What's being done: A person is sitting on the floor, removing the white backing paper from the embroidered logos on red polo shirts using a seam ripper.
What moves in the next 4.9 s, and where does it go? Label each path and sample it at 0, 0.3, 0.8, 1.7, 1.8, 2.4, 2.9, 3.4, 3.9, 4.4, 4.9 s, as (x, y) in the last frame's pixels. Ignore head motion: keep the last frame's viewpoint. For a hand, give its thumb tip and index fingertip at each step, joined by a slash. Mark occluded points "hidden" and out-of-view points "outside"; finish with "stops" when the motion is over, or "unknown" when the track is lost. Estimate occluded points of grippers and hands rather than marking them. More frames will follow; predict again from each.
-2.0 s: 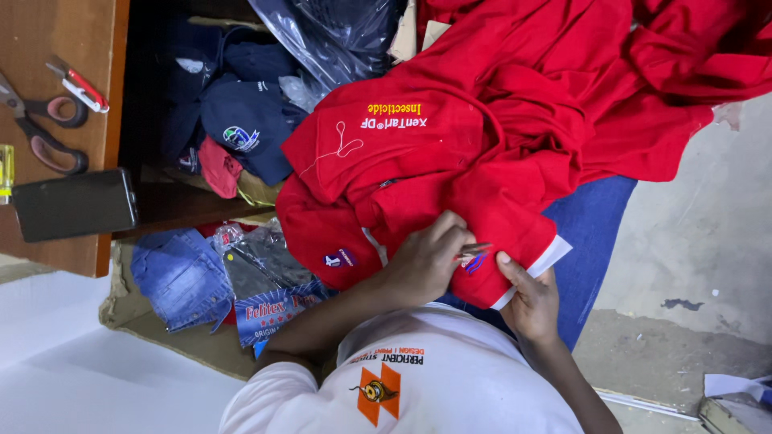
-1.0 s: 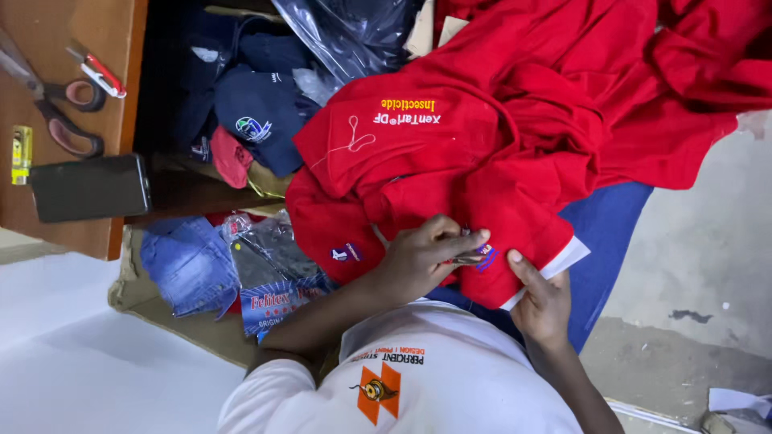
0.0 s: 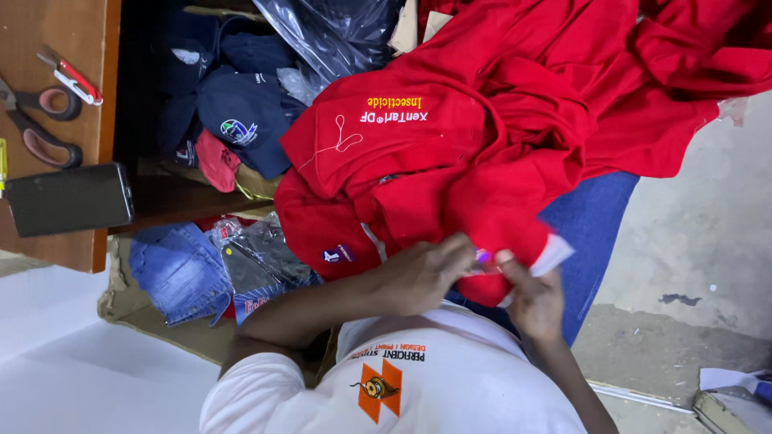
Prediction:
small thread snips: (472, 264) (407, 218) (478, 251) (473, 256) (476, 252) (488, 263) (491, 255) (489, 253) (493, 256) stops
red polo shirt with white cuffs: (519, 166) (529, 163) stops
left hand: (458, 273)/(468, 269) (416, 231)/(415, 213) (476, 262)/(483, 238) (477, 263)/(483, 242) (478, 257)/(486, 238) (486, 274)/(494, 245) (484, 273)/(494, 243) (479, 269)/(491, 238) (486, 274)/(495, 244) (489, 274)/(501, 244) (481, 266)/(498, 243)
right hand: (500, 248)/(509, 224) (511, 252)/(534, 219) (520, 247)/(533, 217) (525, 249)/(534, 224) (523, 249)/(534, 225) (522, 246)/(537, 221) (520, 243)/(536, 222) (516, 253)/(532, 230) (518, 247)/(537, 225) (524, 251)/(542, 229) (518, 245)/(532, 229)

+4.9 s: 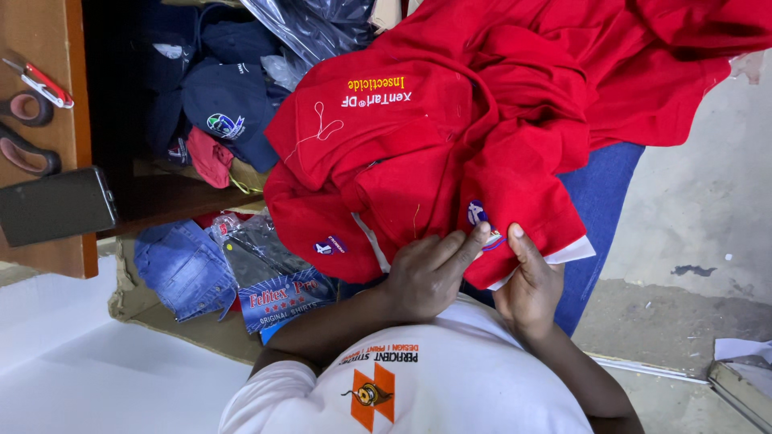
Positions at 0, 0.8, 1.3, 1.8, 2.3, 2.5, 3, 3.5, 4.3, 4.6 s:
small thread snips: (486, 242) (482, 240) (461, 249) (414, 184) (482, 247) stops
left hand: (473, 253)/(490, 228) (475, 251)/(483, 227) (485, 254)/(483, 220) (443, 197)/(431, 168) (474, 263)/(483, 233) (470, 263)/(483, 233) stops
right hand: (514, 228)/(528, 209) (515, 230)/(532, 209) (512, 226)/(523, 206) (557, 222)/(550, 200) (556, 220)/(559, 199) (554, 222)/(559, 200) (552, 222)/(558, 199) (550, 223)/(557, 201) (547, 220)/(552, 199) (552, 217)/(557, 198)

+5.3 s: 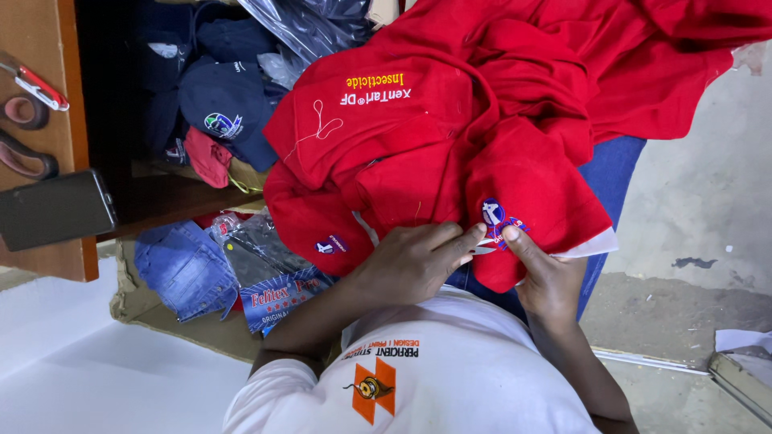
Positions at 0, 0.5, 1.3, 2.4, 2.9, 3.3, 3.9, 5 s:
small thread snips: (482, 246) (486, 248) (481, 243) (477, 237) (477, 246) (475, 247) (471, 244) (464, 241)

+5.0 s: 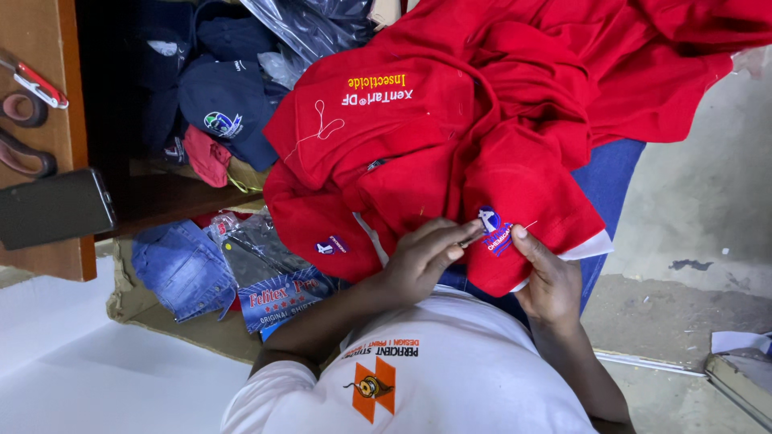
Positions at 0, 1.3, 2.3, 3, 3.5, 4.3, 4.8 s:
small thread snips: (467, 242) (487, 253) (485, 249) (490, 249) (490, 248) (485, 247) (429, 177)
left hand: (462, 248)/(479, 222) (483, 270)/(489, 240) (479, 267)/(488, 237) (473, 263)/(489, 238) (474, 262)/(485, 237) (480, 263)/(486, 233) (446, 171)/(445, 115)
right hand: (521, 228)/(530, 203) (520, 219)/(556, 196) (517, 219)/(551, 193) (520, 213)/(552, 189) (519, 216)/(551, 192) (529, 226)/(547, 204) (576, 244)/(552, 214)

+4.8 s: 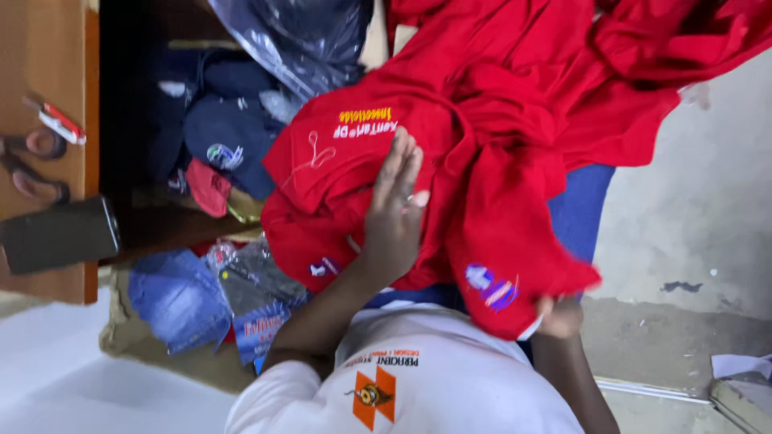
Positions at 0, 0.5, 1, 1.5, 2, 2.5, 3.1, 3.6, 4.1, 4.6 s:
small thread snips: (407, 200) (222, 251) (374, 161) (404, 135) (430, 113) (401, 65) (328, 80) (345, 144) (366, 223) (399, 257)
red polo shirt with white cuffs: (513, 175) (455, 179) (449, 161) (442, 155) (432, 167) (429, 156) (397, 221) (397, 221) hidden hidden
red polo shirt with white cuffs: hidden hidden hidden hidden outside outside outside (466, 99) (466, 126) (468, 124)
left hand: (421, 195)/(419, 147) (270, 252)/(285, 220) (369, 171)/(377, 153) (418, 74)/(425, 46) (429, 131)/(433, 126) (409, 64)/(409, 54) (319, 59)/(327, 46) (402, 291)/(407, 275) (390, 217)/(381, 213) (406, 244)/(401, 215)
right hand: (552, 262)/(528, 235) (485, 233)/(478, 224) (500, 170)/(508, 95) (474, 185)/(467, 180) (473, 129)/(458, 94) outside (431, 157)/(440, 169) (484, 230)/(529, 190) (447, 278)/(445, 245) (461, 231)/(456, 223)

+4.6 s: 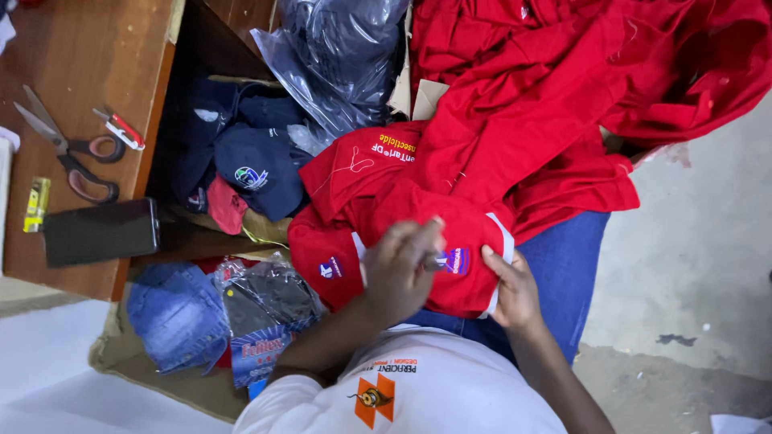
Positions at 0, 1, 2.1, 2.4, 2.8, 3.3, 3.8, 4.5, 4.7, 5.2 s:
small thread snips: (432, 259) (428, 255) (443, 260) (445, 263) (446, 265) (445, 262) (451, 260) stops
left hand: (438, 249)/(437, 221) (435, 267)/(432, 242) (443, 272)/(443, 248) (446, 275)/(447, 253) (446, 277)/(450, 252) (445, 274)/(448, 248) (448, 272)/(455, 253) (447, 272)/(450, 251) stops
right hand: (481, 247)/(476, 240) (444, 253)/(456, 234) (452, 264)/(475, 227) (452, 268)/(476, 229) (457, 274)/(479, 238) (456, 268)/(477, 236) (455, 264)/(479, 222) (455, 271)/(480, 233) (455, 271)/(480, 233) (461, 267)/(477, 229)

